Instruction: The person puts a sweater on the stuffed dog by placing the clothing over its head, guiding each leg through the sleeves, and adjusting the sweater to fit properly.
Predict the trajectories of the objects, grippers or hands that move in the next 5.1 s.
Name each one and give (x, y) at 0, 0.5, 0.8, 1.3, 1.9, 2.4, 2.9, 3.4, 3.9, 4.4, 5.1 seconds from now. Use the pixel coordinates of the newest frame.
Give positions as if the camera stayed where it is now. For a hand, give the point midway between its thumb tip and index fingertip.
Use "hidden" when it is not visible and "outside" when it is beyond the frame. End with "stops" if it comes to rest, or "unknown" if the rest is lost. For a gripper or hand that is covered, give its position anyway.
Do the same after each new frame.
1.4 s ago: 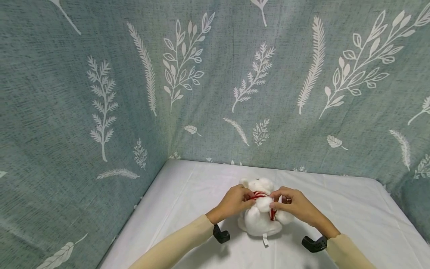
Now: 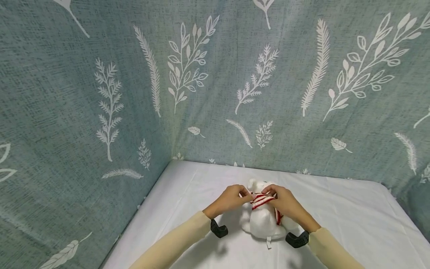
left hand: (247, 196) (249, 195) (250, 192) (248, 196) (249, 199) (246, 204) (248, 205) (243, 197) stops
right hand: (258, 197) (261, 201) (260, 199) (256, 200) (254, 200) (252, 201) (254, 202) (270, 204) (263, 203) (261, 206) (262, 202)

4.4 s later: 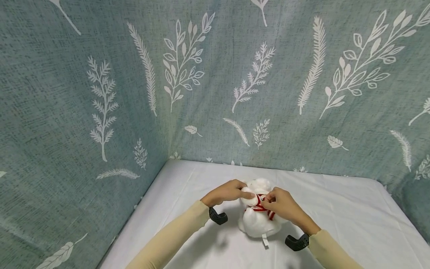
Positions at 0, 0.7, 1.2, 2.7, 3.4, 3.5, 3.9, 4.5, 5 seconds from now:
white stuffed dog: (259, 211) (259, 210) (257, 209) (262, 185) (259, 192) (258, 194) (258, 196) (257, 198) (263, 204)
red and white striped sweater: (262, 205) (262, 204) (260, 202) (259, 200) (259, 211) (259, 214) stops
left hand: (243, 196) (242, 195) (237, 196) (245, 191) (244, 198) (243, 200) (242, 199) (250, 171) (264, 186)
right hand: (258, 204) (259, 201) (269, 203) (261, 199) (261, 203) (260, 203) (259, 203) (263, 207) (264, 206)

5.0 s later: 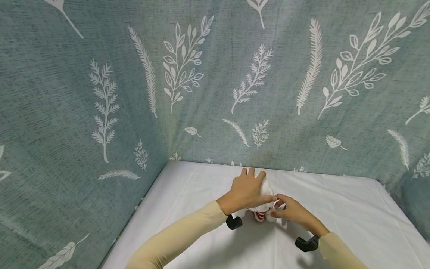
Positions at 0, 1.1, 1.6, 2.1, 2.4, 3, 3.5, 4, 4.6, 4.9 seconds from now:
white stuffed dog: (263, 203) (255, 206) (252, 202) (249, 201) stops
red and white striped sweater: (260, 215) (254, 212) (252, 209) (251, 206) (250, 205) (252, 203) (253, 204) stops
left hand: (263, 185) (257, 194) (249, 197) (246, 189) (243, 191) (237, 189) stops
right hand: (263, 205) (265, 204) (265, 198) (259, 195) (254, 193) (263, 197) (260, 195) (263, 198) (264, 206) (269, 211)

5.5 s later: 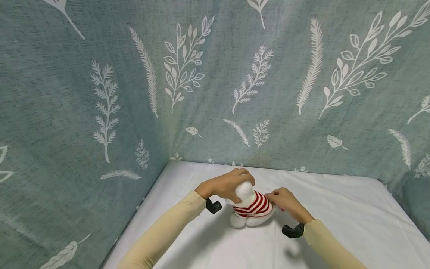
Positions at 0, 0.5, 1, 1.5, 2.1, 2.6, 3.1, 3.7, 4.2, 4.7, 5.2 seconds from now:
left hand: (240, 193) (240, 194) (241, 193) (240, 193) (241, 194) (241, 195) (240, 195) (240, 195) (242, 194) (226, 178) (234, 188)
right hand: (262, 198) (268, 203) (250, 196) (251, 194) (250, 195) (249, 194) (249, 194) (266, 210) (269, 215) (259, 209) (240, 216)

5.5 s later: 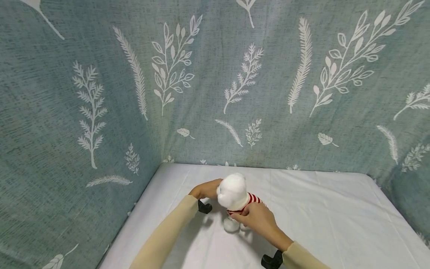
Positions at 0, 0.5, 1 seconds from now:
white stuffed dog: (237, 201) (244, 192) (254, 191)
red and white striped sweater: (248, 203) (246, 206) (258, 209)
left hand: (230, 189) (235, 192) (242, 196)
right hand: (232, 218) (246, 202) (256, 193)

